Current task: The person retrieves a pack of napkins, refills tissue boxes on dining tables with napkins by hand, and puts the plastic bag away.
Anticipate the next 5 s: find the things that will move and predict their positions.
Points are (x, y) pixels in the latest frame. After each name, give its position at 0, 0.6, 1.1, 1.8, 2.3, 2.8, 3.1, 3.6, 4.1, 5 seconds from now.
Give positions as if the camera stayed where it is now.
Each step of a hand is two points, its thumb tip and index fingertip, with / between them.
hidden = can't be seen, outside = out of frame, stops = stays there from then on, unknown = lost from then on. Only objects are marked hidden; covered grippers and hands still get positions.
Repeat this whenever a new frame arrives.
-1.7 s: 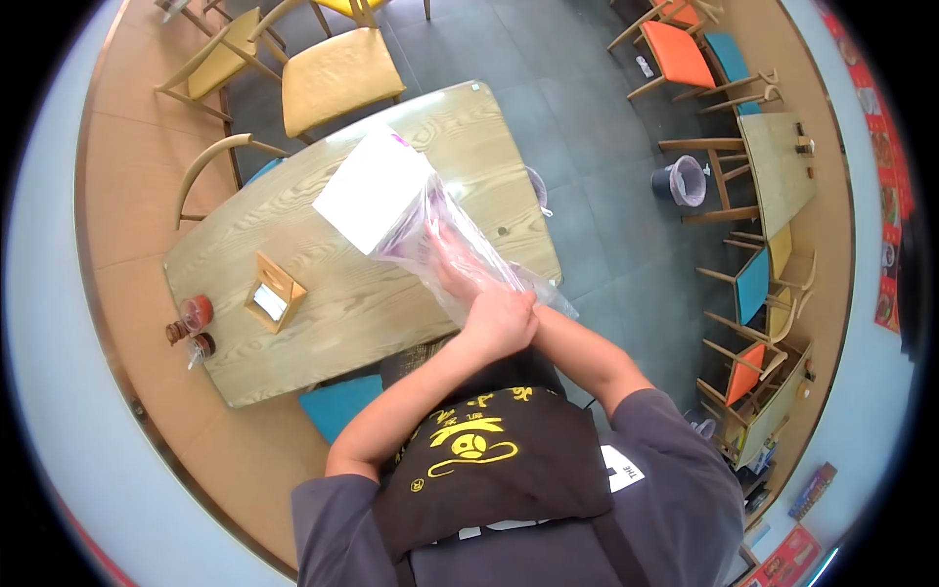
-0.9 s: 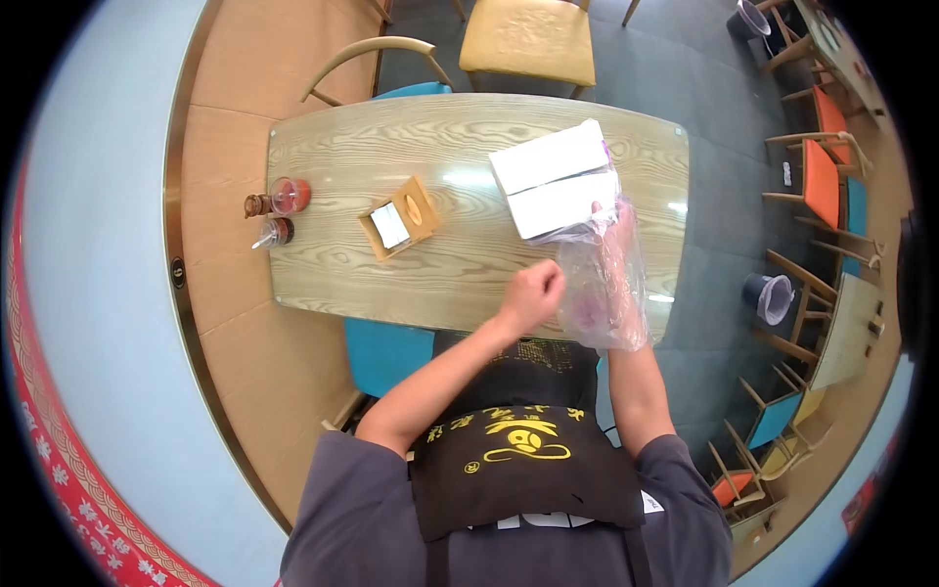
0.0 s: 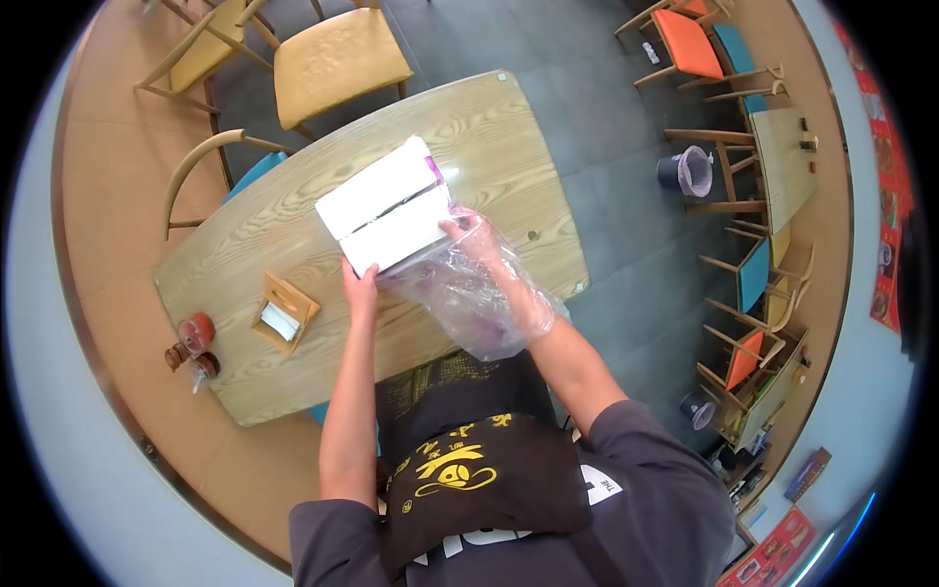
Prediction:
small stack of white napkins: hidden hidden hidden hidden hidden hidden (465, 266) (537, 344) (469, 327) (348, 338)
left hand: (374, 264)/(352, 247) (374, 265)/(352, 247) (371, 263)/(344, 252) (402, 234)/(371, 211) (442, 220)/(395, 182) unknown
right hand: (442, 224)/(452, 211) (444, 221)/(450, 212) (448, 219)/(453, 214) (445, 221)/(448, 208) (451, 232)/(458, 218) (452, 237)/(451, 232) (465, 283)/(467, 278) (553, 373)/(555, 350) (503, 353)/(484, 311) (358, 364)/(355, 329)

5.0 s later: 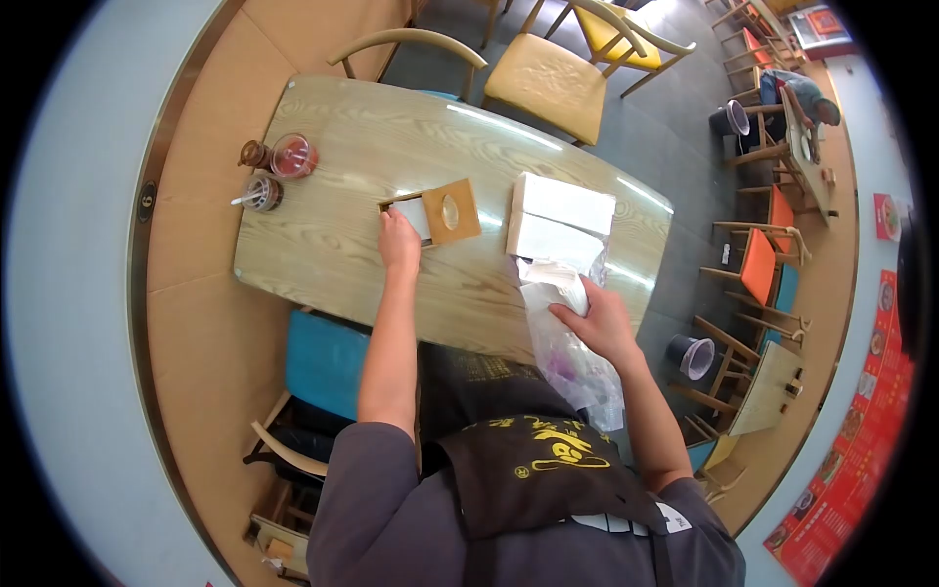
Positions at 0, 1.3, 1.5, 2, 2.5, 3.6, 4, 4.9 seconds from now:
small stack of white napkins: (559, 285) (400, 221) (401, 221) (401, 219) (407, 208) (402, 208) stops
left hand: (403, 221)/(399, 216) (370, 232)/(369, 231) (371, 231)/(369, 230) (376, 228)/(373, 225) (403, 219)/(410, 213) (389, 226)/(384, 224) (409, 227)/(404, 210) (392, 229)/(394, 217)
right hand: (557, 308)/(565, 283) (410, 220)/(428, 207) (417, 221)/(436, 200) (423, 222)/(426, 180) (406, 224)/(427, 178) (403, 248)/(399, 230) (474, 221)/(481, 200) (419, 237)/(413, 221)

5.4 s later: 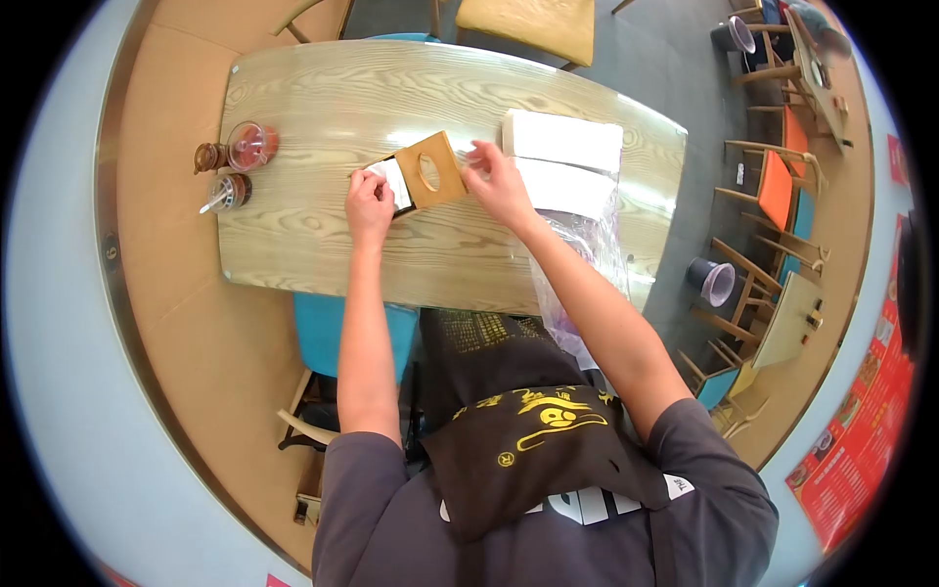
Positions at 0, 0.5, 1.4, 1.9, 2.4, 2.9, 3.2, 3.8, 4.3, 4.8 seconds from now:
small stack of white napkins: (389, 182) (383, 184) (375, 192) (373, 188) (378, 188) (378, 187) (375, 187) stops
left hand: (386, 184)/(385, 181) (378, 191)/(374, 183) (369, 218)/(360, 208) (380, 209)/(370, 201) (378, 205)/(374, 206) (378, 206)/(373, 206) (383, 201)/(374, 203) (392, 184)/(387, 185) (394, 187)/(384, 185) (390, 199)/(395, 177)
right hand: (467, 168)/(471, 146) (414, 186)/(415, 178) (386, 184)/(391, 185) (391, 185)/(396, 184) (398, 181)/(401, 177) (400, 184)/(405, 179) (392, 188)/(396, 186) (399, 187)/(403, 186) (418, 187)/(417, 177) (400, 176)/(396, 188)

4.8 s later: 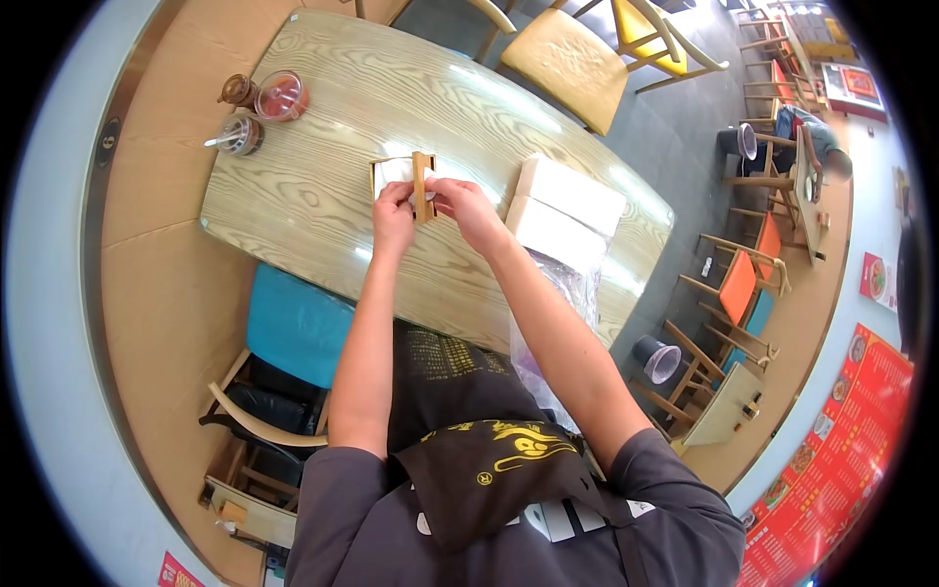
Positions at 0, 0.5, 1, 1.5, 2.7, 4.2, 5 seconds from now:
clear plastic pack of white napkins: (559, 235) (559, 235) (559, 235) (559, 235) (579, 253) (720, 436) (714, 412)
wooden tissue box with hinged lid: (405, 185) (404, 190) (400, 189) (369, 189) hidden hidden hidden
small stack of white napkins: (396, 176) (422, 184) (412, 188) (365, 195) hidden hidden hidden
wooden tissue box with hinged lid: hidden hidden hidden hidden hidden (760, 481) (758, 422)
left hand: (407, 199)/(419, 179) (396, 190)/(392, 176) (397, 187)/(358, 165) (357, 197)/(334, 194) (545, 237)/(544, 239) (731, 423)/(723, 422) (698, 430)/(685, 426)
right hand: (434, 179)/(422, 189) (449, 175)/(437, 178) (441, 200)/(443, 191) (399, 188)/(407, 159) (605, 369)/(599, 361) (739, 473)/(737, 469) (752, 417)/(755, 415)

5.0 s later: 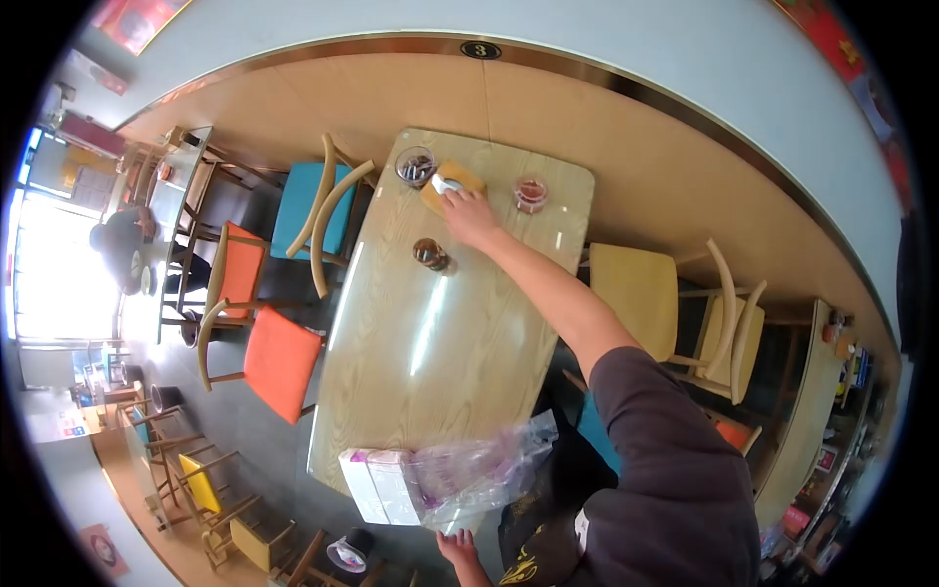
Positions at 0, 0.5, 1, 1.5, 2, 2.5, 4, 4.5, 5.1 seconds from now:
clear plastic pack of white napkins: (411, 483) (411, 483) (411, 483) (411, 483) (411, 483) (411, 483) (398, 503) (390, 510) (389, 492)
wooden tissue box with hinged lid: (450, 189) (472, 212) (457, 390) (469, 378) (467, 385) (459, 401) (465, 386) stops
left hand: (435, 532)/(442, 531) (471, 526)/(465, 523) (464, 519)/(463, 515) (462, 538)/(465, 535) (463, 531)/(465, 528) (459, 525)/(460, 521) (476, 522)/(474, 524) (468, 535)/(470, 536) (440, 537)/(447, 537)
right hand: (452, 217)/(447, 196) (474, 239)/(473, 214) (465, 396)/(467, 372) (474, 370)/(483, 351) (469, 389)/(484, 366) (450, 438)/(454, 421) (469, 508)/(454, 502) (408, 507)/(404, 507) (386, 473)/(380, 455)

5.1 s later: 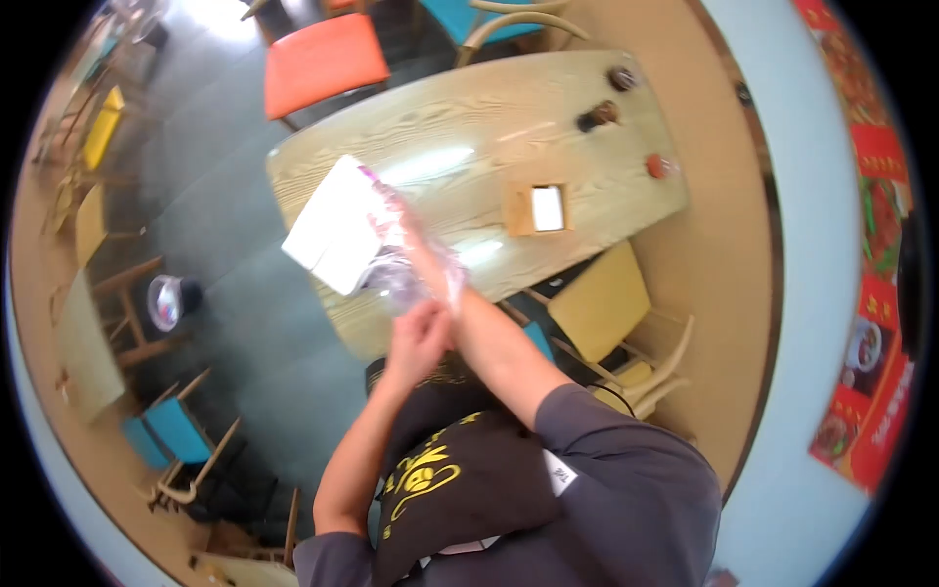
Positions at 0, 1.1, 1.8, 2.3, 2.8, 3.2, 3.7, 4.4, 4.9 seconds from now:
clear plastic pack of white napkins: (357, 235) (361, 236) (360, 238) (373, 241) (391, 237) stops
loose bunch of white napkins: hidden (389, 208) (420, 253) (579, 298) (636, 221) (630, 202) (573, 198) stops
left hand: (440, 311)/(443, 317) (376, 251)/(373, 224) (385, 242)/(385, 226) (401, 240)/(398, 212) (553, 205)/(548, 199) (550, 202)/(544, 205) (535, 206)/(528, 186) (532, 209)/(527, 183) (565, 225)/(567, 203)
right hand: (372, 213)/(382, 194) (388, 212)/(383, 208) (426, 284)/(431, 275) (605, 315)/(606, 306) (656, 239)/(655, 234) (646, 215)/(644, 210) (598, 208)/(598, 210) stops

